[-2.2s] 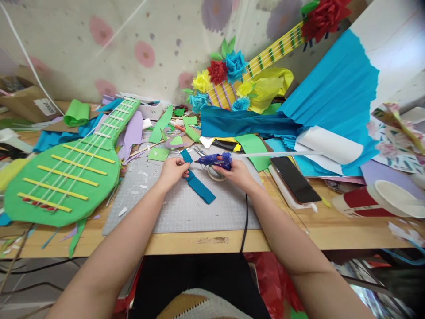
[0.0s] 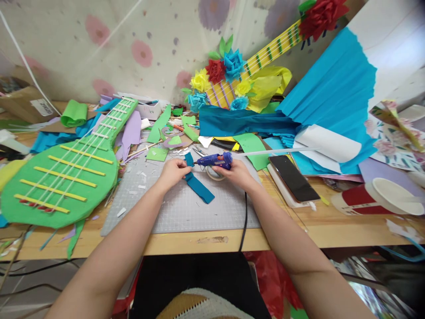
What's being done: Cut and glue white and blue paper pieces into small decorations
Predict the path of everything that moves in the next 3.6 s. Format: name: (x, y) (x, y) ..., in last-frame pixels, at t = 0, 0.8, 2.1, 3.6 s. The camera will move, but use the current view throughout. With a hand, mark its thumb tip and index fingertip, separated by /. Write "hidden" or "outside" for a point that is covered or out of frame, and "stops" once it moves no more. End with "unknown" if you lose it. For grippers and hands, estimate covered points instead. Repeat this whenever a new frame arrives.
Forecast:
blue hot glue gun: (217, 160) (220, 159) (239, 153) (239, 153)
left hand: (192, 169)/(187, 172) (193, 168)/(187, 170) (197, 163)/(194, 167) (203, 169)/(198, 174)
right hand: (212, 168)/(213, 164) (215, 166)/(216, 162) (202, 174)/(194, 161) (203, 167)/(202, 168)

